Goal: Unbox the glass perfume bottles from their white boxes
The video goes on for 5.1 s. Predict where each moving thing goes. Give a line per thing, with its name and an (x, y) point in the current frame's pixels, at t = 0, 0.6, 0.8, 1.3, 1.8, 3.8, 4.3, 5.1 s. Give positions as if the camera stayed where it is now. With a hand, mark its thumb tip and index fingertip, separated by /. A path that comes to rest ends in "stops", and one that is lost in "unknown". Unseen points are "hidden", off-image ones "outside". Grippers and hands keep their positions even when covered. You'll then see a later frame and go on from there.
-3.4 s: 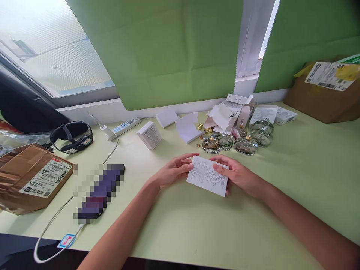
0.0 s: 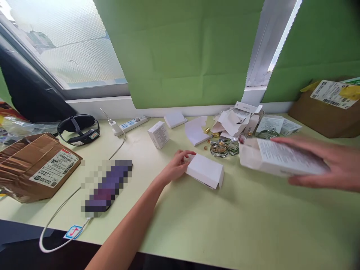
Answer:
white perfume box: (284, 158) (196, 120) stops
white cardboard insert: (205, 171) (201, 158) (191, 151) (180, 138) (180, 138) (180, 138) (180, 138) (187, 146)
pink-label glass perfume bottle: hidden (210, 175) (216, 183) (221, 175) (221, 174) (226, 168) stops
gold bottle cap: hidden (195, 174) (198, 181) (205, 167) (194, 151) (213, 162) stops
white perfume box: (290, 127) (290, 127) (290, 127) (290, 127) (290, 127) (290, 125) (304, 123) (291, 132)
left hand: (191, 162)/(196, 153) (192, 150)/(190, 157) (180, 143)/(178, 151) (209, 171)/(211, 167) (190, 146)/(193, 141) (202, 161)/(204, 156) (201, 160)/(203, 156) (188, 149)/(181, 139)
right hand: (280, 173)/(268, 139) (209, 189)/(202, 165) (217, 198)/(208, 163) (216, 186)/(211, 163) (218, 184)/(213, 167) (288, 120)/(299, 116) (302, 125)/(321, 129) (281, 131)/(282, 129)

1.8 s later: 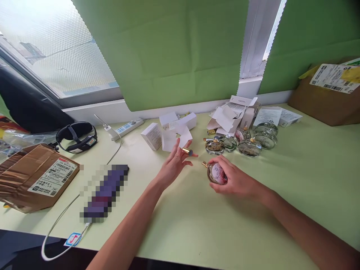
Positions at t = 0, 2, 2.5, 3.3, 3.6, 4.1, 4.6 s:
white cardboard insert: (175, 138) (175, 138) (175, 138) (180, 147) (170, 140) (170, 140) (186, 123)
pink-label glass perfume bottle: (217, 173) (222, 166) stops
gold bottle cap: (187, 151) (207, 161) stops
white perfume box: (152, 137) (152, 137) (152, 137) (152, 137) (153, 135) (149, 131) (156, 127)
white perfume box: (290, 117) (288, 116) (304, 113) (289, 124) stops
left hand: (181, 147)/(186, 141) (197, 161)/(198, 156) (196, 160)/(198, 156) (182, 149)/(175, 140) (155, 128)/(145, 117) (144, 124)/(139, 115) (145, 122)/(141, 116)
right hand: (213, 185)/(208, 166) (285, 111)/(297, 106) (301, 115)/(321, 117) (276, 124)/(277, 121) (238, 170)/(242, 178) (194, 152)/(179, 147) (183, 116)/(182, 111)

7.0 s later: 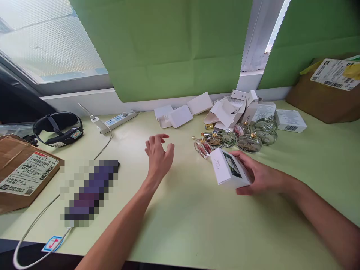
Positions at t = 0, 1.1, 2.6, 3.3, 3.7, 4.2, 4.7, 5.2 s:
white perfume box: (230, 168) (228, 176) (238, 179) (234, 188) (237, 179) (234, 173) (232, 174) (230, 176)
left hand: (170, 147)/(171, 142) (212, 170)/(214, 164) (206, 173)/(216, 159) (207, 173)/(213, 169) (216, 185)/(218, 185) (214, 173)/(207, 191) (209, 176)/(205, 171) (208, 174)/(205, 168)
right hand: (241, 193)/(226, 158) (235, 174)/(221, 158) (244, 166)/(227, 164) (245, 203)/(224, 166) (245, 196)/(227, 162) (242, 187)/(229, 157) (235, 190)/(224, 160) (233, 193)/(221, 163)

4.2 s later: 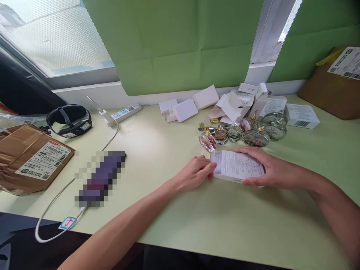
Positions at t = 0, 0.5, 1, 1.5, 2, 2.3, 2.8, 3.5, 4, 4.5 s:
white perfume box: (238, 167) (237, 168) (235, 170) (248, 175) (220, 73) (196, 109) stops
white cardboard insert: hidden hidden hidden (205, 167) (189, 158) (191, 150) (148, 96) (148, 124) stops
green-label glass perfume bottle: hidden hidden hidden hidden (200, 169) (199, 170) (207, 185) (215, 164) (215, 162) (213, 164)
silver bottle cap: hidden hidden hidden hidden (183, 166) (182, 169) (186, 184) (170, 133) (181, 128) (181, 128)
left hand: (218, 166)/(210, 183) (213, 169)/(209, 164) (212, 167)/(209, 161) (191, 158)/(191, 155) (184, 150)/(186, 152) (187, 144)/(182, 153) (165, 122)/(170, 124) (173, 124)/(177, 137) (202, 155)/(205, 156) (189, 138)/(184, 150)
right hand: (246, 181)/(234, 151) (239, 183)/(228, 154) (237, 186)/(225, 156) (255, 192)/(237, 158) (239, 150)/(227, 136) (195, 187)/(188, 160) (210, 206)/(197, 164) (207, 173)/(203, 158) (209, 167)/(204, 156) (207, 172)/(205, 154)

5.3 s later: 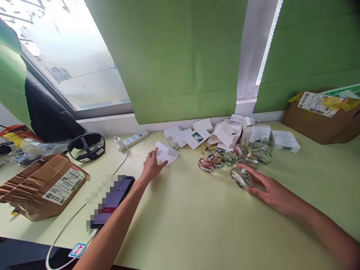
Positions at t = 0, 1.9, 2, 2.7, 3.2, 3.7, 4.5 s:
white perfume box: (239, 119) (262, 109) (262, 109) (234, 125) (225, 124) (214, 121) (242, 130)
left hand: (165, 161)/(157, 149) (187, 149)/(185, 136) (195, 149)/(195, 133) (218, 136)/(215, 132) (208, 132)/(204, 125) (196, 124)/(181, 125) (195, 140)/(196, 139)
right hand: (246, 186)/(239, 164) (268, 110)/(271, 103) (268, 112)/(269, 105) (246, 116)/(245, 105) (234, 123)/(234, 106) (220, 123)/(223, 100) (241, 122)/(241, 121)

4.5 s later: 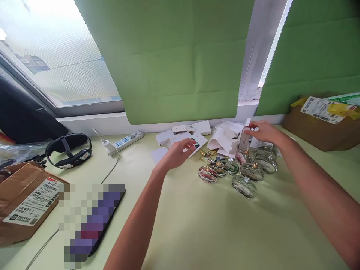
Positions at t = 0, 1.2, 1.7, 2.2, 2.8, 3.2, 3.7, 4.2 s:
white perfume box: (290, 146) (290, 146) (290, 146) (290, 146) (290, 146) (292, 146) (247, 136) (232, 142)
white perfume box: (245, 136) (217, 116) (218, 119) stops
white perfume box: hidden hidden (259, 138) (243, 125) (179, 135) (163, 138) stops
left hand: (195, 147)/(197, 146) (197, 137)/(183, 128) (195, 139)/(192, 132) (232, 149)/(224, 137) (197, 137)/(184, 125) (196, 140)/(196, 137) (237, 156)/(230, 144) (227, 151)/(224, 139)
right hand: (243, 127)/(243, 125) (230, 107)/(231, 109) (251, 124)/(259, 121) (250, 122)/(255, 118) (246, 113)/(261, 99) (275, 137)/(292, 131) (243, 136)/(242, 133) (241, 131)/(238, 133)

